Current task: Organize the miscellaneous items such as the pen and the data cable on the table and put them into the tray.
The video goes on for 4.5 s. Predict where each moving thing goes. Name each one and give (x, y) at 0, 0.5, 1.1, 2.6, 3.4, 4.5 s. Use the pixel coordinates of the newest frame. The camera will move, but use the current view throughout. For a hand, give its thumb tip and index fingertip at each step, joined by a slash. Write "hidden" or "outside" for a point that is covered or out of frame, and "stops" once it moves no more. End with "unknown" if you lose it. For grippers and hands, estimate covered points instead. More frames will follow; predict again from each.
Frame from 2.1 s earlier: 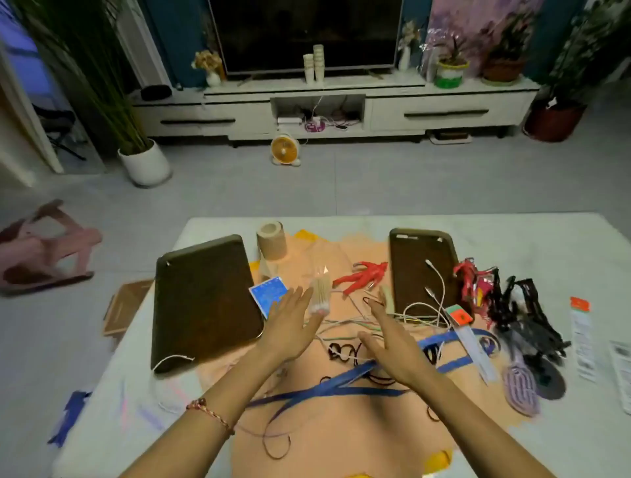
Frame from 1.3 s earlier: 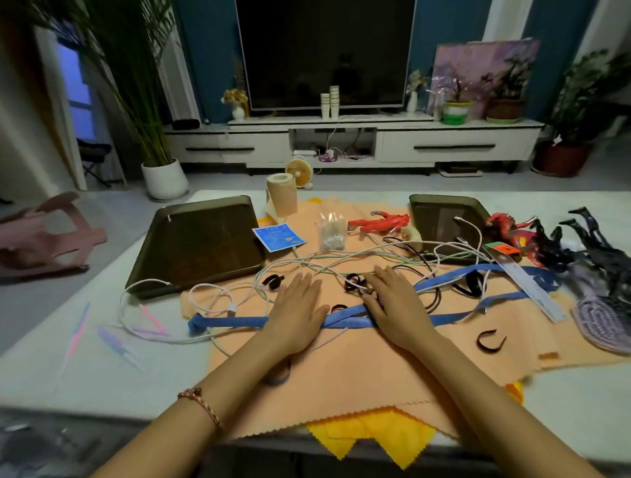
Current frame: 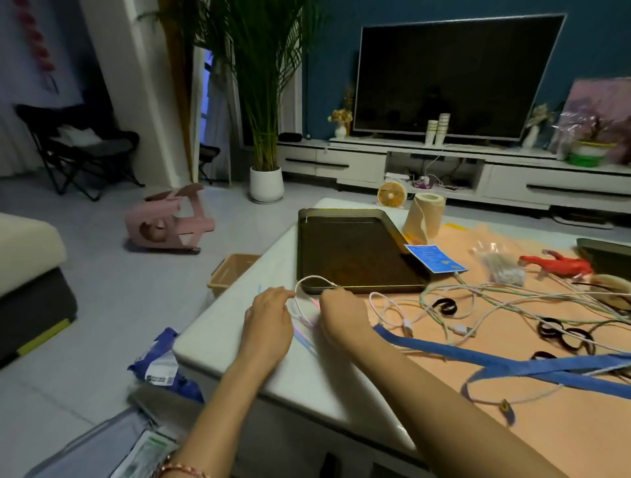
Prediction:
pink pen: hidden (327, 236) (300, 253) stops
purple pen: (305, 337) (305, 337) (305, 337) (305, 337) (300, 303) (301, 255)
blue pen: (303, 342) (303, 342) (303, 342) (303, 342) (303, 342) (296, 315)
left hand: (280, 302)/(290, 286) (284, 276)/(287, 263) (254, 303)/(242, 305) (274, 302)/(254, 304) (256, 299)/(253, 309) (253, 304)/(258, 309)
right hand: (324, 303)/(321, 299) (336, 240)/(332, 241) (309, 257)/(299, 261) (318, 243)/(317, 249) (299, 291)/(312, 303) (301, 324)/(319, 329)

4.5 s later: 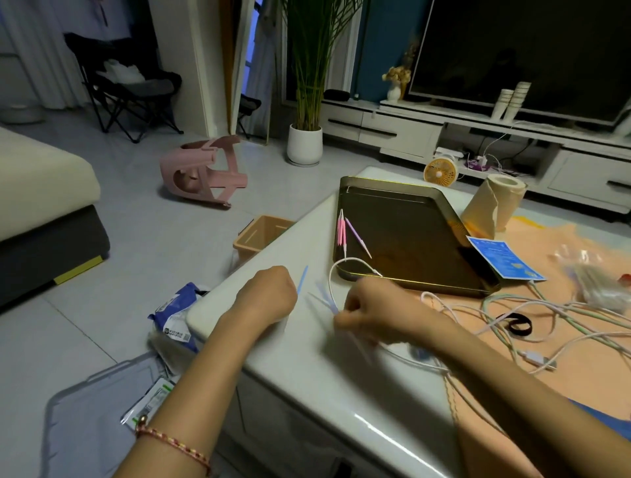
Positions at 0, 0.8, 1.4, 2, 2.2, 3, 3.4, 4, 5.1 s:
blue pen: (330, 307) (346, 244) (349, 237) stops
purple pen: (351, 311) (351, 311) (351, 311) (332, 275) (361, 223) (354, 234) stops
blue pen: (301, 284) (301, 284) (301, 284) (301, 284) (301, 284) (300, 283) (357, 213) (359, 228) (359, 228)
blue eye-patch packet: (506, 259) (506, 259) (506, 259) (506, 259) (506, 259) (506, 259) (506, 259) (506, 259) (392, 236)
left hand: (280, 282)/(285, 287) (282, 280)/(284, 287) (279, 283)/(286, 286) (282, 282)/(287, 286) (284, 283)/(287, 289) (266, 283)/(278, 286) (286, 261)/(307, 257) (309, 258)/(323, 261) (335, 257)/(343, 268)
right hand: (334, 318)/(356, 329) (347, 229)/(339, 229) (323, 275)/(326, 275) (330, 225)/(331, 243) (371, 201)/(366, 213) (286, 289)/(301, 288) (349, 225)/(358, 236) (429, 217)/(445, 201) (411, 227)/(424, 209)

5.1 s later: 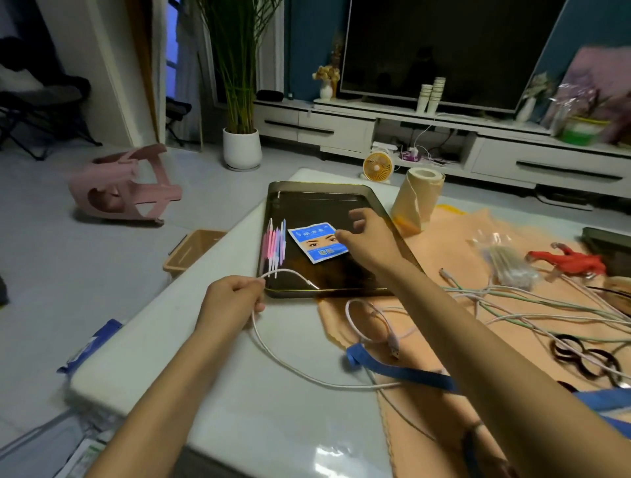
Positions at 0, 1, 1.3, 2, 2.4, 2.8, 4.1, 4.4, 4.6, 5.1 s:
blue eye-patch packet: (319, 242) (322, 242) (322, 242) (322, 242) (322, 242) (322, 242) (303, 225) (292, 220) stops
bag of cotton swabs: (505, 260) (360, 225) (362, 239) (322, 201) stops
red action figure: (569, 261) (569, 261) (569, 261) (568, 255) (483, 198) (415, 222) (354, 202) stops
beige tape roll: (617, 293) (617, 293) (617, 293) (617, 293) (617, 293) (617, 293) (617, 293) (617, 293) (630, 282) outside
left hand: (256, 276)/(266, 286) (367, 287)/(364, 265) (375, 279)/(373, 266) (449, 287)/(441, 269) (415, 269)/(396, 244) (396, 273)/(393, 263) (309, 239)/(322, 226) (342, 229)/(345, 215) (439, 233)/(445, 225) (522, 266)/(527, 246)
right hand: (336, 231)/(348, 211) (369, 238)/(372, 224) (367, 244)/(373, 236) (554, 270)/(530, 266) (510, 209)/(515, 204) (426, 229)/(432, 231) (348, 212)/(358, 202) (411, 224)/(406, 203) (580, 239)/(578, 221) outside

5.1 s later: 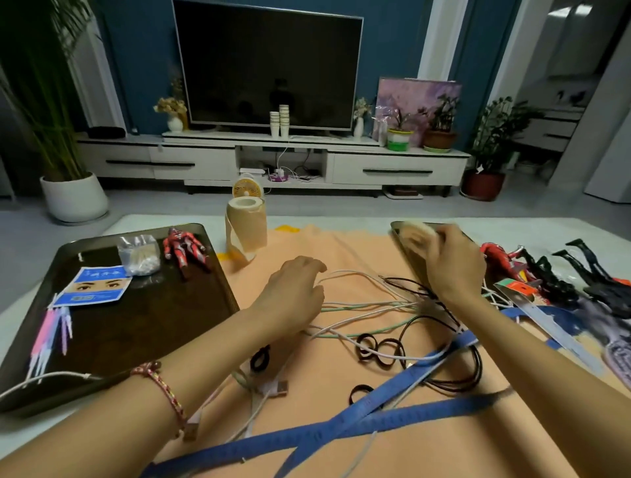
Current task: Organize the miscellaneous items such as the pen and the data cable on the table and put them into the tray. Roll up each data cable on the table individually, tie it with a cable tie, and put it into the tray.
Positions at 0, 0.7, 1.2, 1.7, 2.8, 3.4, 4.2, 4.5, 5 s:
beige tape roll: (418, 238) (166, 229) (152, 247) stops
white USB data cable: (212, 399) (212, 399) (212, 399) (183, 382) (249, 380) (293, 337) (290, 371) (293, 364) (330, 378)
left hand: (320, 279)/(325, 258) (150, 280)/(153, 254) (134, 280)/(146, 277) (126, 378)/(123, 363) (180, 333)/(163, 356) (307, 345)/(335, 391) (270, 304)/(276, 320) (308, 315)/(326, 355) (373, 349)/(430, 375)
right hand: (432, 234)/(436, 232) (166, 238)/(169, 228) (185, 268)/(177, 268) (285, 432)/(265, 451) (336, 410)/(342, 413) (371, 318)/(370, 322) (354, 411)/(347, 409) (372, 389)/(386, 420) (395, 311)/(394, 324)

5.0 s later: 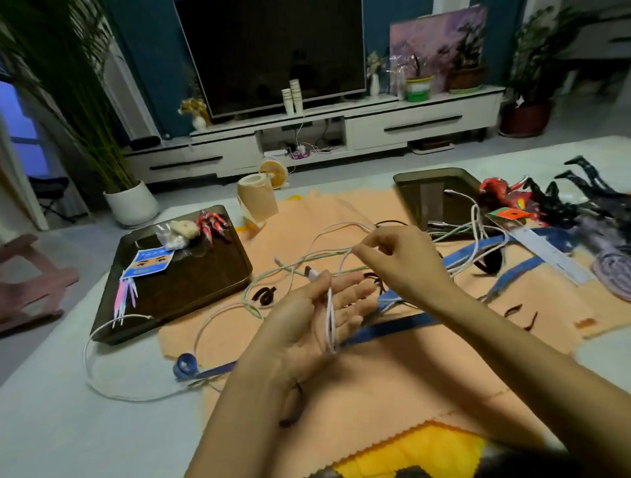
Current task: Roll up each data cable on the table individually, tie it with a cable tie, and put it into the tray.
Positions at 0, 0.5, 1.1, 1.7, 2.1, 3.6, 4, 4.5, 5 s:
white USB data cable: (330, 310) (310, 282) (303, 283) (341, 312) (330, 318) (356, 347) (286, 292) (337, 338) (292, 292)
left hand: (333, 269)/(371, 280) (294, 255)/(302, 265) (267, 233)/(266, 267) (320, 261)/(323, 287) (322, 263)/(338, 305) (343, 268)/(347, 293) (248, 255)/(235, 272) (325, 284)/(350, 301) (260, 268)/(259, 278)
right hand: (353, 240)/(355, 251) (327, 328)/(303, 305) (346, 286)/(349, 299) (338, 261)/(332, 281) (332, 269)/(332, 290) (340, 248)/(336, 282) (344, 324)/(343, 344) (322, 265)/(334, 277) (318, 335)/(289, 309)

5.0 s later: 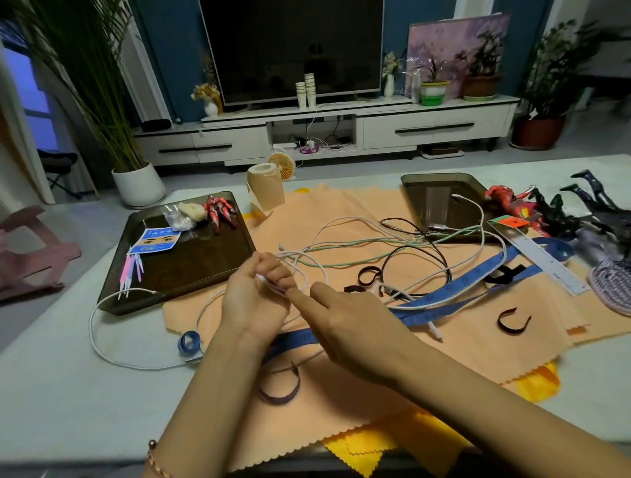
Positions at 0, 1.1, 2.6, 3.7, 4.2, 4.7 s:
white USB data cable: (296, 276) (326, 312) (341, 341) (351, 310) (331, 313) (329, 329)
left hand: (266, 251)/(265, 259) (323, 264)/(347, 283) (329, 259)/(350, 300) (363, 279)/(359, 276) (312, 258)/(333, 288) (333, 275)/(351, 283)
right hand: (317, 318)/(292, 292) (343, 245)/(344, 253) (335, 261)/(331, 281) (363, 251)/(361, 274) (349, 256)/(353, 248) (326, 272)/(333, 288)

